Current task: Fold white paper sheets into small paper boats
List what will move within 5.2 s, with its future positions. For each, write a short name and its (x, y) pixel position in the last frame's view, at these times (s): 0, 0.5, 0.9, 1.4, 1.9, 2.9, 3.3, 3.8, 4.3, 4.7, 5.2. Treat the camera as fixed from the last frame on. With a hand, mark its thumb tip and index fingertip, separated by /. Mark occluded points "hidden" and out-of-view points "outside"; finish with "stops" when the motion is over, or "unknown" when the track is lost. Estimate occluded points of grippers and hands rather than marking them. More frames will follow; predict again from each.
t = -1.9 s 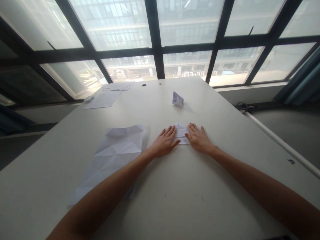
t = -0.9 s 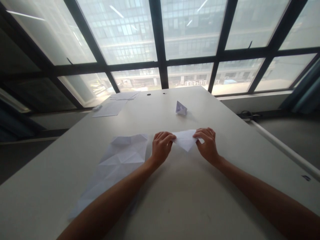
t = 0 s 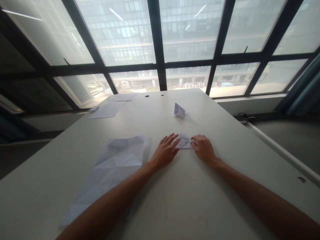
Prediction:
white paper folded into a hat shape: (184, 141) (182, 139) (181, 141) (181, 141) (179, 135) (190, 135) (191, 137) (192, 136) (191, 136) (193, 137) (193, 139)
left hand: (177, 149)/(181, 140) (181, 154)/(183, 141) (176, 151)/(173, 139) (172, 148)/(172, 140) (169, 140)/(167, 137) (173, 141)/(173, 141) (169, 139)/(174, 142) (172, 141)/(172, 142) (173, 142)/(172, 142) (172, 140)/(167, 134) (174, 143)/(175, 141)
right hand: (193, 142)/(191, 140) (177, 154)/(177, 141) (188, 148)/(188, 139) (192, 146)/(191, 140) (196, 135)/(198, 130) (188, 140)/(187, 139) (188, 140)/(188, 140) (188, 140)/(188, 140) (189, 140)/(189, 137) (189, 141)/(189, 138) (190, 142)/(188, 139)

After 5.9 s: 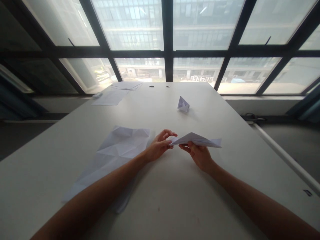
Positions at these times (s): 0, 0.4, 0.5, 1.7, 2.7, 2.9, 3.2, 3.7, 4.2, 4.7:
white paper folded into a hat shape: (193, 139) (197, 135) (196, 135) (191, 133) (190, 132) (189, 133) (187, 130) (188, 131) (189, 131) (191, 131)
left hand: (173, 141)/(173, 136) (174, 140)/(174, 139) (175, 141)/(174, 139) (173, 138)/(171, 131) (178, 139)/(179, 141) (178, 141)/(179, 140) (177, 139)/(178, 136) (177, 139)/(178, 135) (178, 141)/(176, 131) (170, 132)/(174, 131)
right hand: (189, 142)/(188, 140) (192, 139)/(192, 136) (192, 139)/(192, 136) (187, 139)/(188, 136) (186, 139)/(186, 137) (186, 139)/(186, 139) (202, 133)/(198, 135) (211, 135)/(210, 135) (219, 131)/(211, 134) (207, 138)/(206, 136)

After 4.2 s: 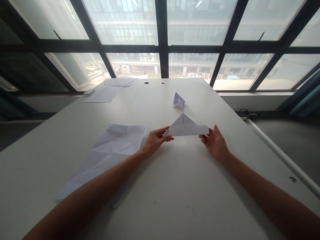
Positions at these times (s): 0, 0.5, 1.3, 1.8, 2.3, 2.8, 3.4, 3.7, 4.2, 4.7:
left hand: (173, 136)/(171, 126) (165, 128)/(169, 127) (172, 137)/(175, 137) (169, 134)/(167, 136) (169, 132)/(169, 131) (170, 132)/(169, 131) (168, 130)/(169, 130) stops
right hand: (212, 126)/(205, 129) (201, 132)/(201, 131) (203, 131)/(203, 128) (202, 131)/(202, 129) (202, 131)/(202, 129) (202, 131)/(202, 129) (205, 130)/(201, 132) (202, 134)/(202, 128) (197, 137)/(198, 129) (198, 135)/(195, 133)

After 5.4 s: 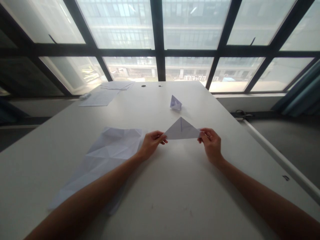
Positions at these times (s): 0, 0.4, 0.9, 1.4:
left hand: (167, 135)/(167, 137) (166, 134)/(166, 135) (168, 139)/(170, 131) (166, 139)/(171, 133)
right hand: (201, 132)/(202, 130) (197, 134)/(196, 134) (198, 135)/(197, 132) (199, 135)/(199, 132)

